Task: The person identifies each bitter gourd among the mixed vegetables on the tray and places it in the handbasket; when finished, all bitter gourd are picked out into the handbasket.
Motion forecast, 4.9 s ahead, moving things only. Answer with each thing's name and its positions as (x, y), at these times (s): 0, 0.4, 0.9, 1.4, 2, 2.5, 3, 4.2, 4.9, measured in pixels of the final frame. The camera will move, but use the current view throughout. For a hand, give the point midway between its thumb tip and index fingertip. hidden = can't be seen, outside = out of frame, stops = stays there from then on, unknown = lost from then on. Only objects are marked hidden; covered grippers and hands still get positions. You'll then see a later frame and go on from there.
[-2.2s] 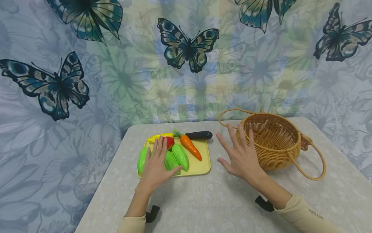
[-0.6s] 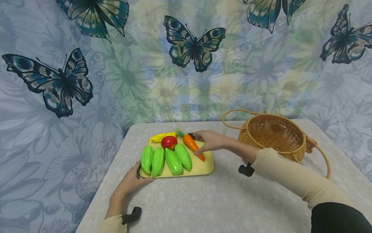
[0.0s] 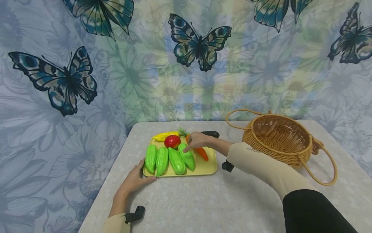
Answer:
green bitter gourd: (188, 158) (188, 158) (188, 158) (190, 155) (204, 148) (230, 143) (254, 135) (273, 131) (271, 136)
right hand: (184, 148) (181, 151) (180, 152) (182, 150) (196, 145) (217, 142) (240, 135) (260, 130) (259, 136)

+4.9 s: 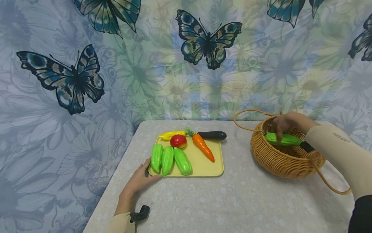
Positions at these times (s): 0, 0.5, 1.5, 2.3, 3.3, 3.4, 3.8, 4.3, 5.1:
green bitter gourd: (284, 139) (281, 143) (287, 148) stops
green bitter gourd: (183, 161) (183, 161) (183, 161) (183, 161) (183, 161) (183, 161) (183, 161) (184, 162) (197, 163)
right hand: (269, 138) (272, 137) (262, 130) (227, 133) (193, 150) (190, 153) (179, 156) (176, 160) (190, 159)

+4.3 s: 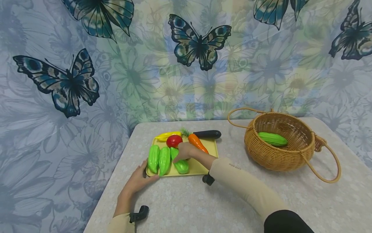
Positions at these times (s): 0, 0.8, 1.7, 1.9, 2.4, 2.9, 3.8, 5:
green bitter gourd: (180, 161) (193, 161) (222, 145) (232, 138) (260, 128) (275, 125) (274, 139) hidden
right hand: (173, 159) (186, 158) (215, 147) (224, 139) (247, 126) (262, 122) (262, 137) (262, 131)

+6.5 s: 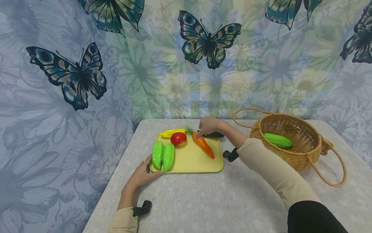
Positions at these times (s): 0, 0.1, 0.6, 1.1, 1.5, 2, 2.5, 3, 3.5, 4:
green bitter gourd: (169, 157) (169, 157) (169, 157) (169, 157) (168, 158) (173, 161) (187, 158) (212, 156) (243, 143) (275, 128)
right hand: (194, 137) (190, 139) (171, 151) (163, 152) (163, 155) (167, 157) (182, 155) (205, 155) (233, 141) (264, 124)

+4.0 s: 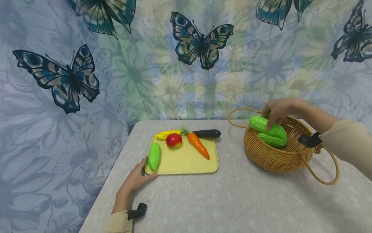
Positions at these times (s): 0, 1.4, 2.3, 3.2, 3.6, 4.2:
green bitter gourd: (268, 128) (274, 141) (271, 143) stops
right hand: (258, 124) (262, 138) (261, 133) (215, 120) (189, 132) (160, 152)

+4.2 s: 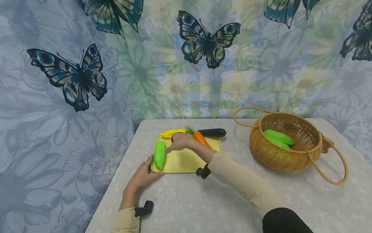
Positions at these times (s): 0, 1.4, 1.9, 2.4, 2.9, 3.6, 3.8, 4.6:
green bitter gourd: (160, 155) (162, 157) (172, 156) (191, 147) (226, 133) (274, 124) (280, 126) (282, 134)
right hand: (167, 150) (157, 153) (167, 152) (186, 145) (221, 131) (265, 121) (271, 122) (276, 130)

